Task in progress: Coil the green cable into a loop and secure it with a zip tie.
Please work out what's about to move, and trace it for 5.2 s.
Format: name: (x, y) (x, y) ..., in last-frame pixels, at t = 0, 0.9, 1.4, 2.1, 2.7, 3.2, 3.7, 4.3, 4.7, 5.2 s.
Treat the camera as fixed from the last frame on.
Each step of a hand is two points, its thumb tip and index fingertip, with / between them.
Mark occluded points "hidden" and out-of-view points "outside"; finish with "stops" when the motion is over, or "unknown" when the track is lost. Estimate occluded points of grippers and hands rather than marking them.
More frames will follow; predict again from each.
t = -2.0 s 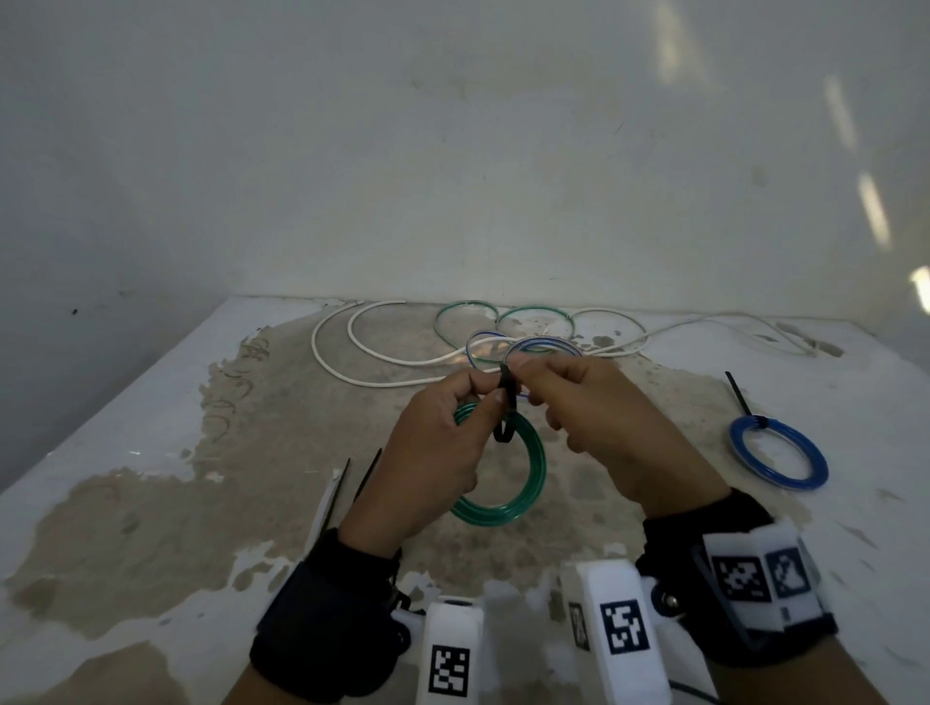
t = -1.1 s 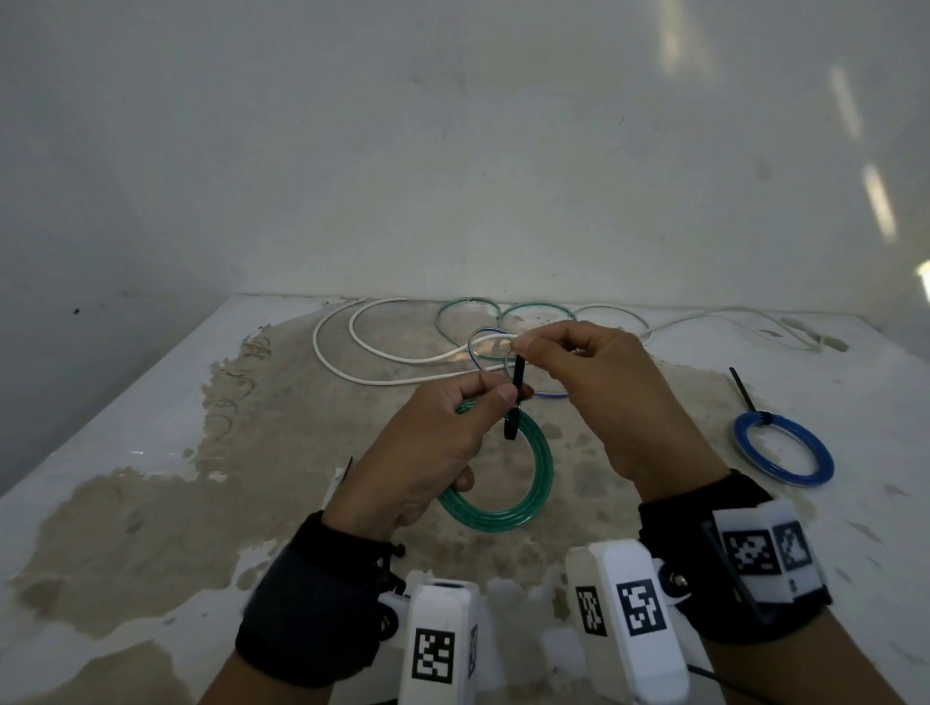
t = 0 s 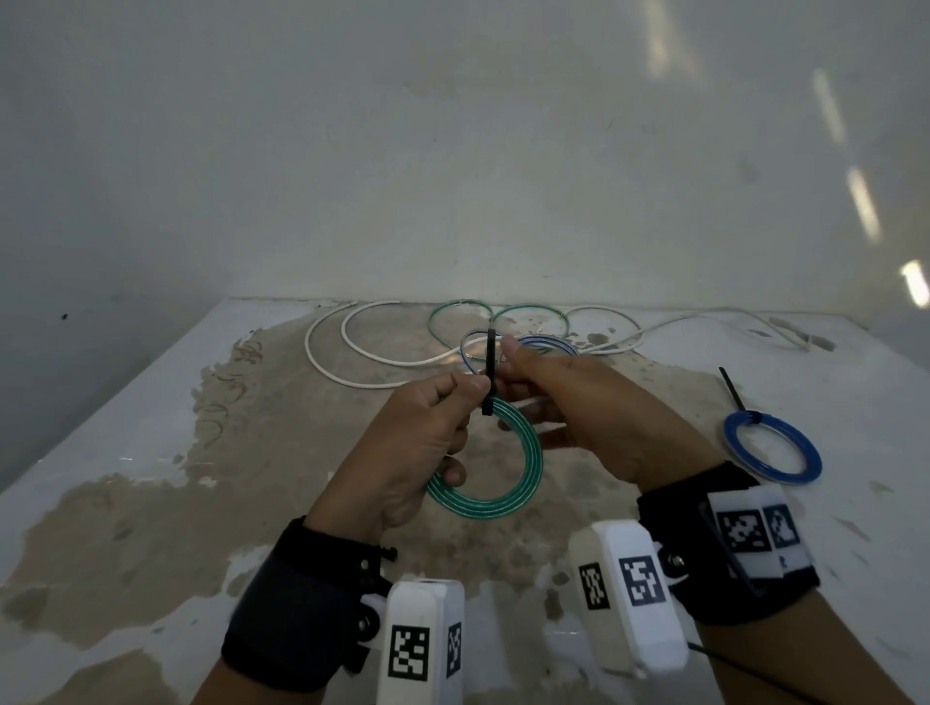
green cable coil: (485, 458) (499, 452) (515, 441) (529, 448) (520, 405) (714, 423) (781, 469) (769, 478) (793, 488) (793, 488)
black zip tie: (490, 372) (506, 320) (524, 306) (540, 312) (495, 320) (756, 350) (794, 408) (805, 409) (777, 396) (777, 396)
left hand: (480, 377)/(498, 394) (499, 366)/(513, 384) (517, 353)/(532, 364) (535, 359)/(547, 373) (502, 332)/(520, 343) (602, 418)/(594, 406) (623, 508)/(606, 446) (621, 509)/(605, 451) (576, 421)/(559, 411) (433, 328)/(438, 326)
right hand: (497, 341)/(479, 381) (499, 328)/(490, 344) (514, 317)/(506, 334) (527, 325)/(518, 335) (579, 413)/(535, 405) (734, 420)/(712, 405) (793, 494)/(778, 491) (780, 482)/(776, 471) (693, 402)/(692, 401) (527, 315)/(531, 327)

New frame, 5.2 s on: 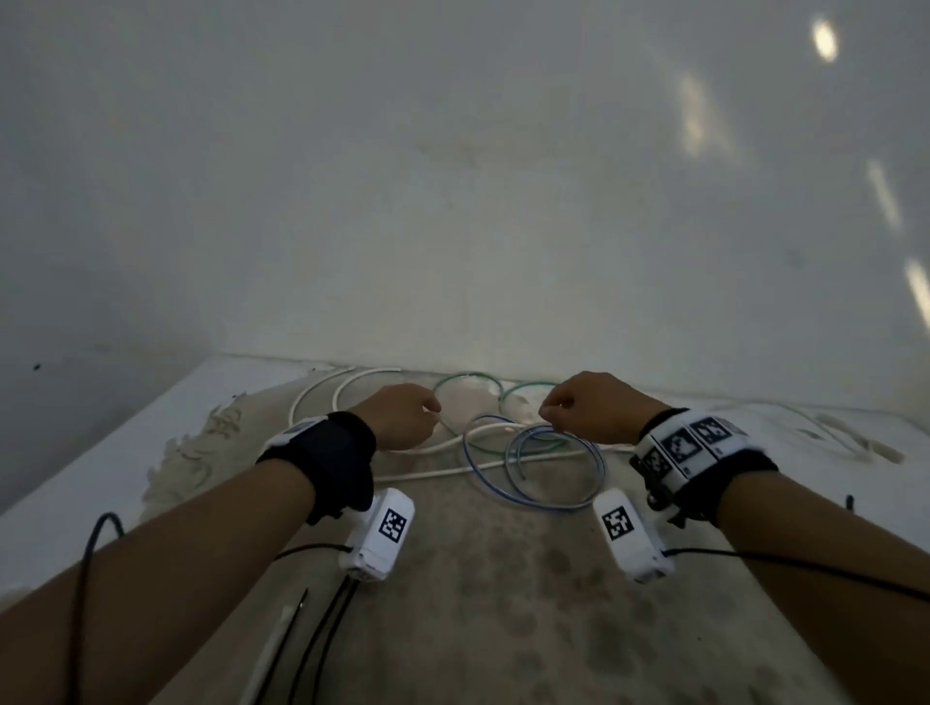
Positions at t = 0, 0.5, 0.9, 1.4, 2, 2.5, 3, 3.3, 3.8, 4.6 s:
green cable: (501, 390) (472, 376) (485, 339) (497, 278) (581, 270) (579, 278) (556, 350) (587, 385) (517, 472) (488, 484)
left hand: (433, 414)/(439, 409) (450, 390)/(446, 386) (465, 315)/(452, 273) (491, 284)/(504, 303) (537, 281)/(514, 248) (509, 288)/(514, 349) (524, 314)/(547, 348) (539, 348)/(511, 345) (530, 451)/(577, 449) (443, 484)/(476, 460)
right hand: (543, 407)/(546, 419) (478, 392)/(479, 397) (476, 317)/(472, 326) (533, 198)/(519, 205) (632, 126)/(619, 170) (681, 96)/(653, 158) (616, 305)/(589, 324) (648, 350)/(628, 390) (551, 509)/(516, 489) (575, 572)/(575, 556)

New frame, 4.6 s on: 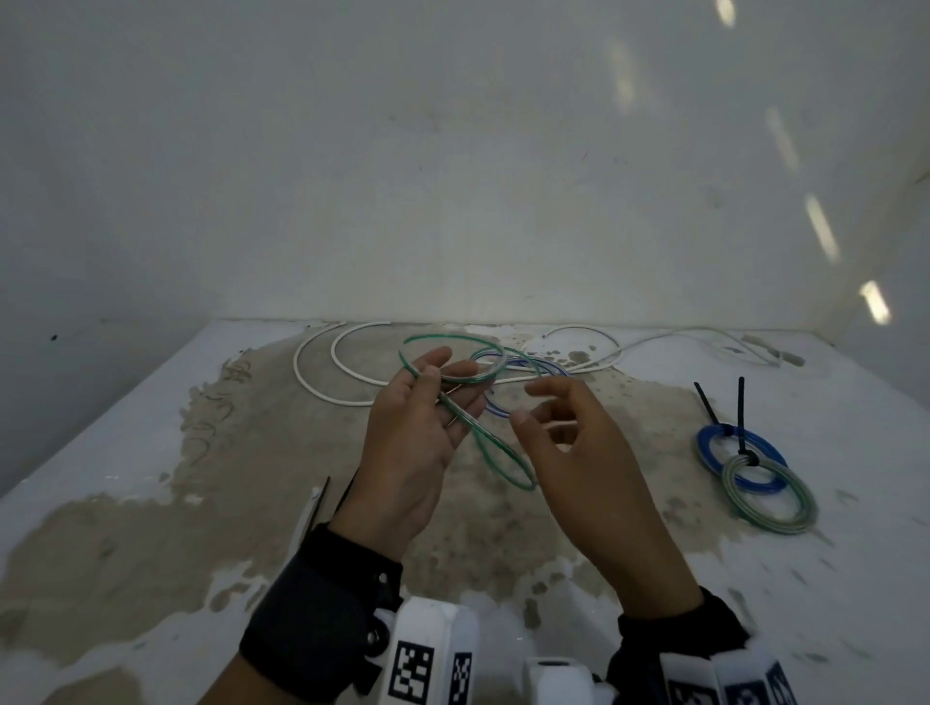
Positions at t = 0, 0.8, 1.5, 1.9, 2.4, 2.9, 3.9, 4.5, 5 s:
green cable: (465, 385) (502, 425) (504, 428) (499, 425) (521, 471) (526, 480) (525, 491) (550, 474) (591, 472)
left hand: (429, 364)/(451, 346) (475, 430)/(497, 413) (467, 436)/(491, 426) (460, 432)/(480, 419) (481, 467)/(508, 453) (479, 468)/(501, 458) (492, 461)/(516, 457) (521, 449)/(534, 451) (513, 424)/(546, 392)
right hand: (520, 402)/(521, 396) (537, 449)/(516, 443) (546, 467)/(527, 451) (559, 472)/(531, 454) (566, 483)/(539, 471) (572, 490)/(538, 488) (566, 486)/(537, 460) (606, 447)/(571, 445) (631, 436)/(593, 443)

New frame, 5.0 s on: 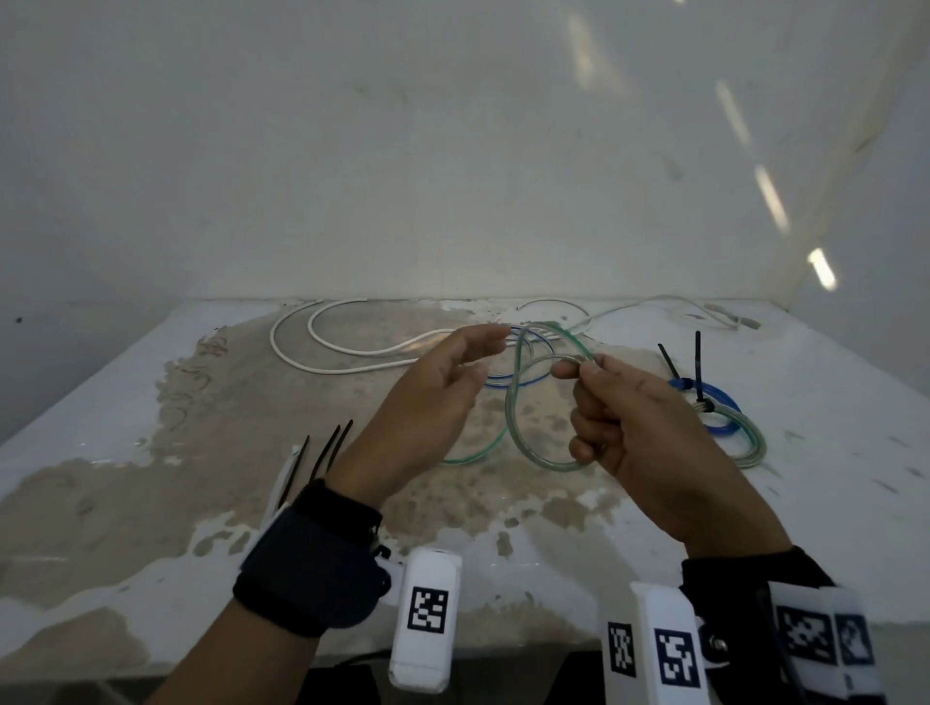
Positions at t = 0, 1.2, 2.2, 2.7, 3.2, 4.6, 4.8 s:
green cable: (552, 400) (572, 391) (541, 383) (501, 388) (490, 389) (439, 378) (481, 399)
left hand: (481, 364)/(510, 330) (474, 360)/(468, 370) (497, 386)/(513, 372) (466, 377)/(485, 373) (454, 381)/(468, 374) (406, 379)/(421, 371) (442, 397)/(462, 392)
right hand: (588, 365)/(553, 373) (626, 356)/(591, 355) (587, 355)/(554, 347) (538, 384)/(508, 387) (529, 381)/(504, 379) (532, 396)/(514, 405) (540, 384)/(515, 393)

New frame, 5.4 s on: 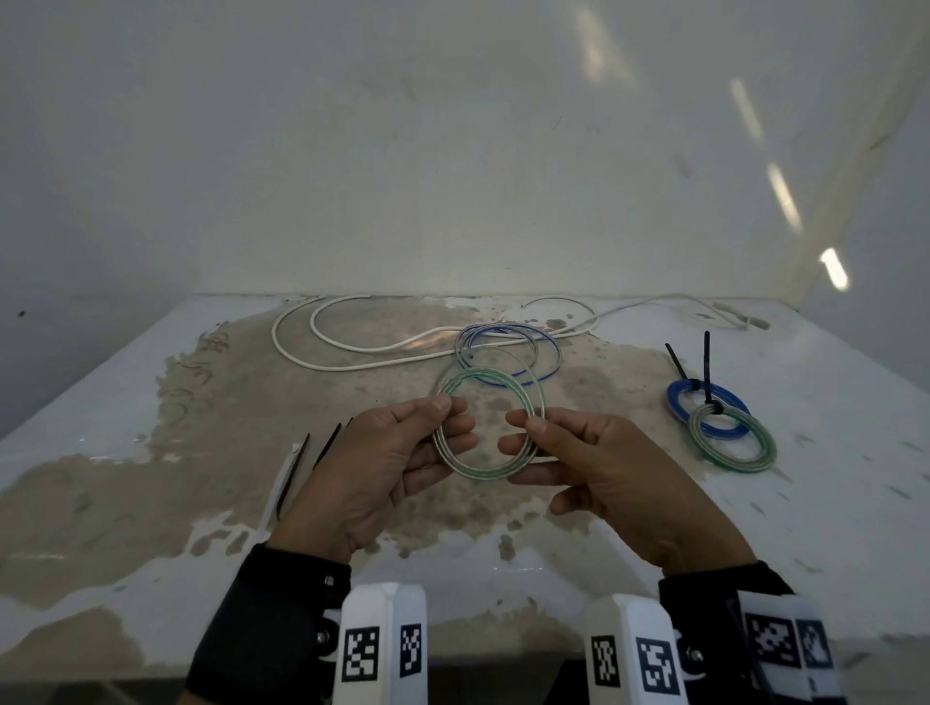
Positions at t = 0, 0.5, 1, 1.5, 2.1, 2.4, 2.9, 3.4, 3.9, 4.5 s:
green cable: (488, 424) (493, 433) (495, 423) (510, 438) (513, 422) (506, 424) (456, 353) (433, 347) (464, 363) (486, 398)
left hand: (448, 399)/(468, 405) (459, 410)/(475, 418) (460, 399)/(475, 406) (452, 371)/(464, 360) (475, 406)/(479, 407) (472, 410)/(484, 410) (427, 366)/(436, 358) (407, 356)/(415, 353) (433, 372)/(443, 366) (448, 388)/(460, 389)
right hand: (531, 415)/(508, 411) (535, 422)/(511, 430) (538, 415)/(512, 423) (561, 411)/(528, 415) (554, 397)/(530, 401) (541, 397)/(516, 401) (508, 393)/(490, 402) (494, 404)/(477, 416) (532, 381)/(512, 389) (525, 397)/(509, 406)

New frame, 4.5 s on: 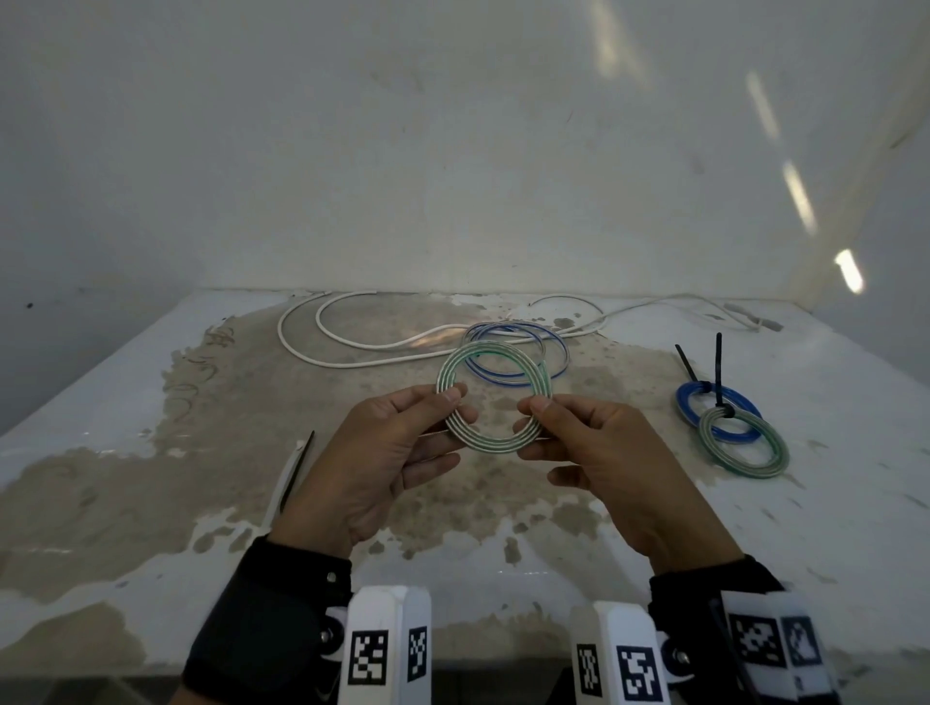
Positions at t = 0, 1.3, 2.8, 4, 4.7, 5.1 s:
green cable: (494, 398) (458, 378) (503, 415) (491, 474) (475, 446) (463, 438)
left hand: (455, 388)/(468, 389) (427, 379)/(437, 377) (468, 411)/(480, 412) (504, 384)/(526, 393) (476, 369)/(477, 389) (452, 363)/(462, 376)
right hand: (534, 399)/(517, 407) (551, 384)/(523, 402) (545, 369)/(524, 382) (512, 417)/(499, 449) (509, 438)/(497, 449) (495, 434)/(481, 429)

